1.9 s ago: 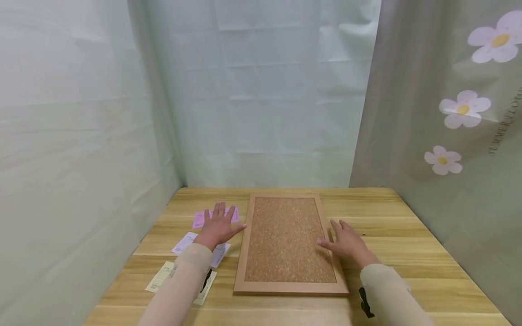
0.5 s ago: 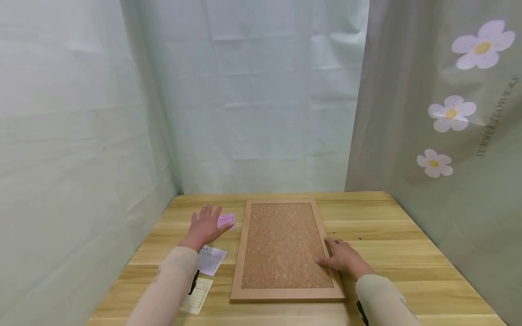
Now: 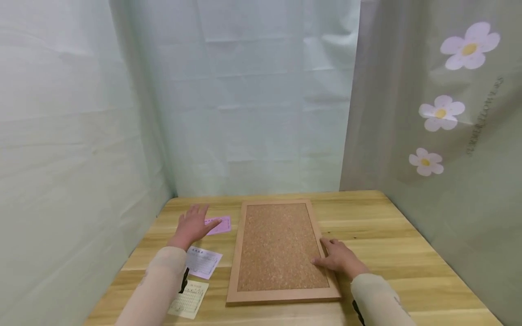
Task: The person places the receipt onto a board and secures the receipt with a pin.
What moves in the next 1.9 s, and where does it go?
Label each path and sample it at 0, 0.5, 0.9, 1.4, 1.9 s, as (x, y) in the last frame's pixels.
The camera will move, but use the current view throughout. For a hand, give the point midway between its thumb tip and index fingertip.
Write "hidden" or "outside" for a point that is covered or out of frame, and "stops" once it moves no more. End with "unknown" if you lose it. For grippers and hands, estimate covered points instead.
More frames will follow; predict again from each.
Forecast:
left hand: (205, 213) (197, 207) (194, 203) (186, 204) (183, 204)

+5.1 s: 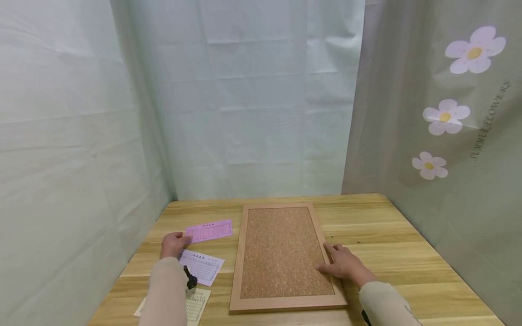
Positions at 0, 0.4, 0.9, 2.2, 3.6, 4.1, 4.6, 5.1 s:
pink receipt: (209, 231) (209, 231) (209, 231) (209, 232) (207, 232) (206, 233) (210, 225) (217, 212)
left hand: (176, 237) (177, 238) (178, 238) (179, 240) (176, 235) (173, 235) (176, 226) (184, 213)

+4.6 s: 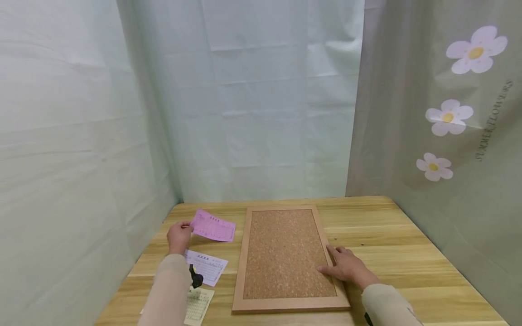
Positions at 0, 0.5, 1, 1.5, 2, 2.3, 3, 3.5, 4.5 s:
pink receipt: (214, 226) (220, 214) (233, 209) (246, 208) (262, 211) (271, 215) (283, 224) (284, 228) (285, 234)
left hand: (181, 227) (189, 215) (202, 211) (216, 210) (232, 214) (242, 218) (255, 228) stops

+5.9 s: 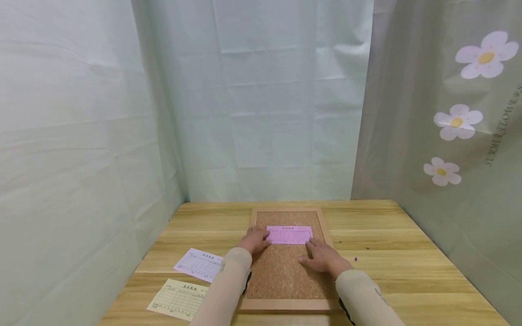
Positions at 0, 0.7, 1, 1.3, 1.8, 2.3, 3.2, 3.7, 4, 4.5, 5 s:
right hand: (295, 252) (297, 251) (301, 245) (310, 233) (336, 216) (355, 221) (364, 237) (363, 244) (363, 246) (361, 250) (360, 251)

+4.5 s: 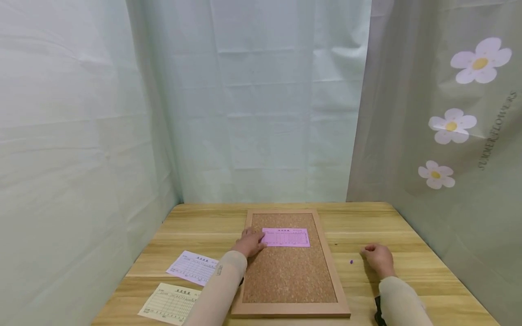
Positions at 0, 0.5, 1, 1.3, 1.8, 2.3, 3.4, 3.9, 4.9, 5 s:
small push pin: (362, 251) (362, 251) (362, 252) (361, 251) (362, 251) (361, 251) (362, 250) (359, 243) (343, 231) (341, 230)
right hand: (357, 252) (356, 253) (356, 253) (356, 253) (356, 253) (357, 252) (358, 250) (354, 243) (336, 231) (335, 229)

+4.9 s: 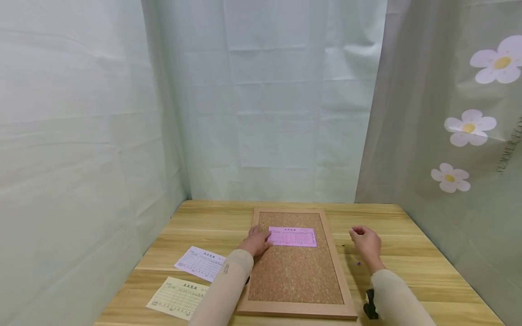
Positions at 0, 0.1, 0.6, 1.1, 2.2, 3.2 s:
small push pin: (351, 233) (349, 232) (338, 226) (325, 222) (306, 222) (297, 223)
right hand: (344, 232) (342, 231) (330, 225) (318, 221) (298, 221) (289, 224)

